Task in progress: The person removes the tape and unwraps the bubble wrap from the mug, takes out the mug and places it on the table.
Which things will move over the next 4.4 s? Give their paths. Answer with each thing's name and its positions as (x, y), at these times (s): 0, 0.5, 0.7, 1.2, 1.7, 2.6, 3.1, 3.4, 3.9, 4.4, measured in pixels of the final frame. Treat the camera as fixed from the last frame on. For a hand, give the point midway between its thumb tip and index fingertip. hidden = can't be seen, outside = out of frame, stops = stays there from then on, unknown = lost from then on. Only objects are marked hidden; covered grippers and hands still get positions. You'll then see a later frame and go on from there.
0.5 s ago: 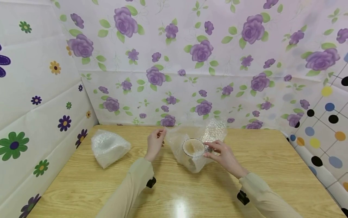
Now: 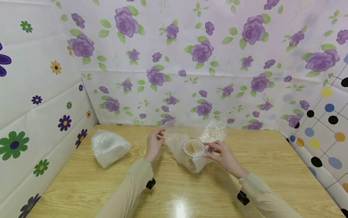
left hand: (163, 133) (160, 134) (160, 135) (165, 133) (174, 134) (186, 144) stops

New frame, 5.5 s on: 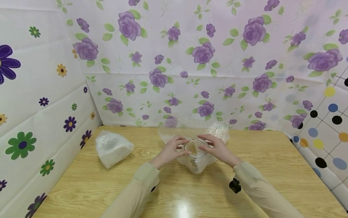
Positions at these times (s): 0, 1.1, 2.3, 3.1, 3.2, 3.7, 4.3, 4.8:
clear bubble wrap sheet: (196, 149) (200, 150) (202, 152) stops
right hand: (195, 140) (213, 149) (226, 166) (227, 166) (226, 164) (219, 152) (205, 143) (199, 139)

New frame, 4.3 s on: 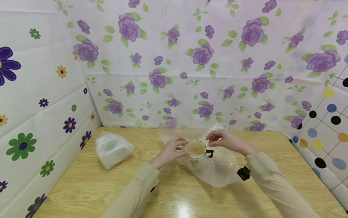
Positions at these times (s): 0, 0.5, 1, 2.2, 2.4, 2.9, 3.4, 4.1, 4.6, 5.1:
left hand: (188, 146) (188, 146) (188, 146) (188, 145) (188, 144) (187, 143) (185, 141) (182, 144) (177, 145) (170, 149)
right hand: (204, 142) (198, 139) (197, 142) (197, 145) (197, 145) unknown

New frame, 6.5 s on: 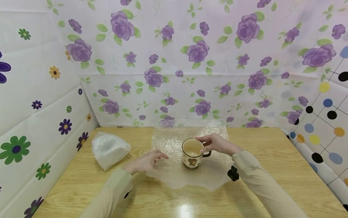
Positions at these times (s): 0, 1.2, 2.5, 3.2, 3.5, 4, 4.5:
right hand: (195, 144) (195, 143) (203, 146) (202, 150) stops

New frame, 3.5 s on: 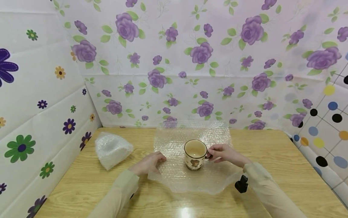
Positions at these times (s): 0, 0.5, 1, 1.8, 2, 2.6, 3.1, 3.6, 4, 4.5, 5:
cream mug with bear print and brown handle: (195, 154) (195, 155) (195, 155) (206, 152) (212, 151) (229, 142) (240, 140) (250, 141) (251, 143) (251, 146) (251, 147)
right hand: (205, 152) (205, 152) (205, 152) (215, 148) (220, 145) (237, 137) (248, 135) (259, 137) (260, 140) (260, 142) (259, 144)

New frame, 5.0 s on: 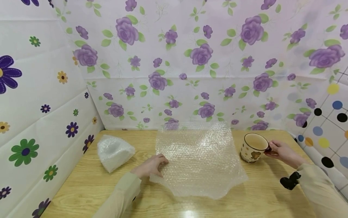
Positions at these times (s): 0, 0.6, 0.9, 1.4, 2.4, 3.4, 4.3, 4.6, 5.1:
left hand: (165, 168) (165, 168) (165, 168) (165, 169) (165, 169) (160, 158) (137, 137) (127, 137) (114, 136)
right hand: (262, 145) (261, 144) (261, 143) (262, 139) (257, 127) (219, 121) (181, 128) (172, 131) (159, 139)

